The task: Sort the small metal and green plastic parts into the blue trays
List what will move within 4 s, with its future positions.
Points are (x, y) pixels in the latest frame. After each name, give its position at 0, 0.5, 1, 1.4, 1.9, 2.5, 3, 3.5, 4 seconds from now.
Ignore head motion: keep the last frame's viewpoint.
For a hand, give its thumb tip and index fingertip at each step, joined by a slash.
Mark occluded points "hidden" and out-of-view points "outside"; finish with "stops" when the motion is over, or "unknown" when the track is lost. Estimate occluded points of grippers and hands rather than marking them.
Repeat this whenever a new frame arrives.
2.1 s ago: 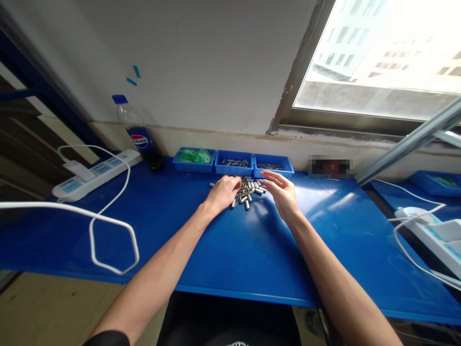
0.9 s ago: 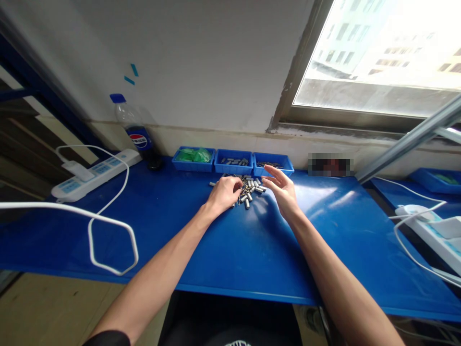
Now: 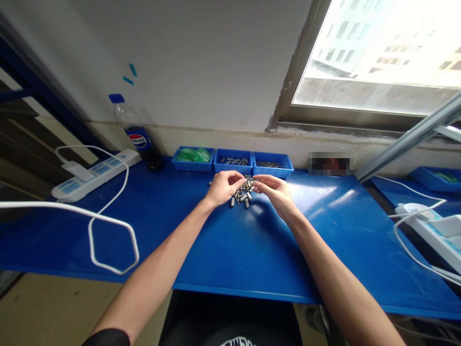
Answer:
small metal pin: hidden hidden (239, 178) (250, 185) (257, 182) hidden hidden hidden hidden
left hand: (248, 180)/(246, 183) (239, 191)/(241, 187) (241, 179)/(241, 180) (251, 187)/(247, 180) (243, 189)/(244, 185) (238, 187)/(242, 186) (245, 180)/(246, 177) (246, 184)/(246, 181) (236, 189)/(241, 187)
right hand: (255, 183)/(254, 178) (268, 174)/(267, 165) (266, 175)/(262, 172) (256, 182)/(253, 181) (262, 177)/(258, 179) (266, 175)/(261, 172) (256, 181)/(253, 179) (254, 186)/(252, 182) (260, 179)/(262, 166)

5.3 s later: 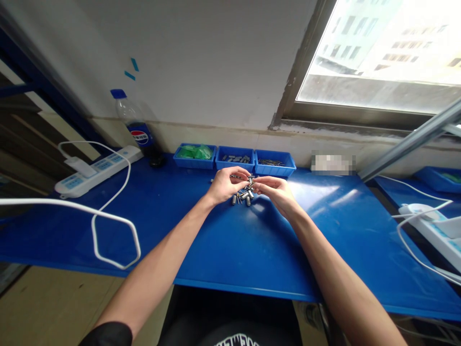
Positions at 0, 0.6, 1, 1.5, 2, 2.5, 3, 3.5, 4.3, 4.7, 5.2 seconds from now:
small metal pin: hidden hidden hidden hidden hidden hidden (244, 177) (251, 182) (257, 180) hidden hidden
left hand: (250, 183)/(251, 177) (236, 192)/(242, 190) (238, 185)/(248, 182) (252, 180)/(247, 177) (248, 181)/(247, 180) (234, 188)/(240, 187) (244, 180)/(245, 175) (249, 186)/(250, 179) (245, 192)/(247, 182) (237, 192)/(248, 184) (246, 183)/(246, 181)
right hand: (255, 184)/(252, 181) (263, 177)/(261, 168) (262, 178)/(260, 170) (257, 181)/(254, 176) (256, 183)/(255, 178) (259, 180)/(259, 168) (257, 181)/(255, 174) (255, 184)/(252, 181) (258, 181)/(257, 175) (262, 178)/(263, 165) (259, 179)/(259, 171)

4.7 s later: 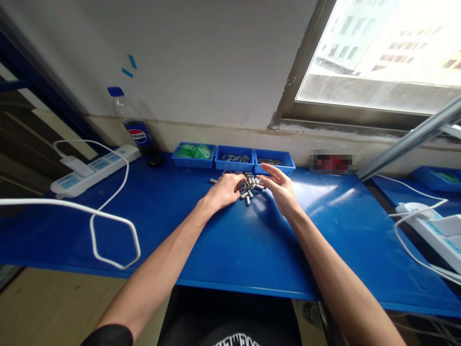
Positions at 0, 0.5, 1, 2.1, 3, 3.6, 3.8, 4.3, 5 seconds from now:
small metal pin: hidden hidden hidden hidden hidden hidden hidden (241, 177) (251, 181)
left hand: (237, 191)/(248, 184) (246, 182)/(245, 181) (255, 179)/(247, 179) (238, 185)/(246, 182) (252, 183)/(248, 181) (236, 187)/(242, 185) (236, 185)/(244, 182) (239, 178)/(245, 177) (253, 184)/(249, 183)
right hand: (262, 178)/(263, 165) (259, 178)/(259, 171) (254, 184)/(251, 179) (262, 176)/(261, 169) (257, 181)/(253, 178) (266, 175)/(265, 166) (265, 175)/(263, 168) (265, 175)/(262, 170) (256, 183)/(254, 180)

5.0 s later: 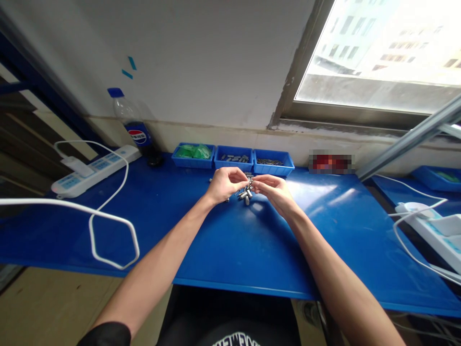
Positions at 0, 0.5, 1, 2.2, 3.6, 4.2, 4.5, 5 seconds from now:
left hand: (252, 184)/(248, 183) (236, 189)/(243, 185) (246, 182)/(249, 169) (239, 191)/(247, 186) (230, 184)/(238, 178) (233, 183)/(238, 175) (230, 182)/(239, 176) (245, 181)/(251, 174)
right hand: (254, 183)/(252, 180) (262, 178)/(264, 164) (254, 181)/(252, 176) (262, 177)/(263, 167) (261, 177)/(261, 167) (261, 177)/(259, 170) (260, 178)/(258, 171) (255, 181)/(253, 176)

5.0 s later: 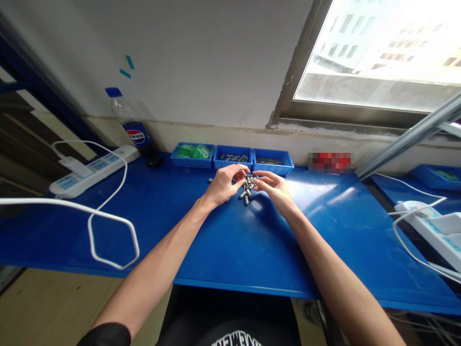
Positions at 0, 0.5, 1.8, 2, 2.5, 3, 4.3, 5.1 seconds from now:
left hand: (245, 180)/(250, 173) (233, 182)/(239, 178) (241, 180)/(247, 174) (243, 179)/(250, 171) (253, 180)/(248, 175) (245, 192)/(247, 187) (234, 187)/(242, 182) (249, 179)/(247, 174)
right hand: (254, 181)/(253, 175) (260, 176)/(260, 168) (258, 178)/(258, 171) (258, 178)/(257, 171) (252, 183)/(250, 179) (259, 178)/(262, 163) (258, 178)/(257, 171) (253, 181)/(251, 176)

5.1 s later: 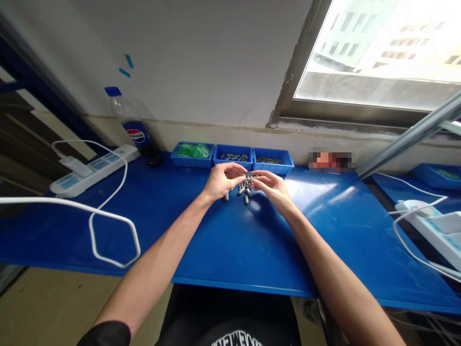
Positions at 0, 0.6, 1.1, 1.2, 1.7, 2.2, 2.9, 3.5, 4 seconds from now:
small metal pin: hidden hidden (238, 178) (241, 176) (248, 176) hidden hidden hidden hidden
small metal pin: hidden hidden hidden hidden hidden hidden (244, 175) (254, 177) hidden
left hand: (248, 179)/(246, 173) (238, 186)/(242, 181) (236, 182)/(245, 176) (240, 179)/(247, 174) (245, 176)/(246, 173) (227, 185)/(235, 179) (245, 178)/(247, 173) (240, 176)/(242, 175) (230, 182)/(235, 179)
right hand: (252, 180)/(250, 175) (261, 175)/(262, 165) (257, 177)/(256, 171) (255, 178)/(255, 172) (253, 181)/(251, 178) (260, 176)/(260, 165) (256, 177)/(255, 172) (255, 178)/(256, 175) (258, 176)/(259, 166)

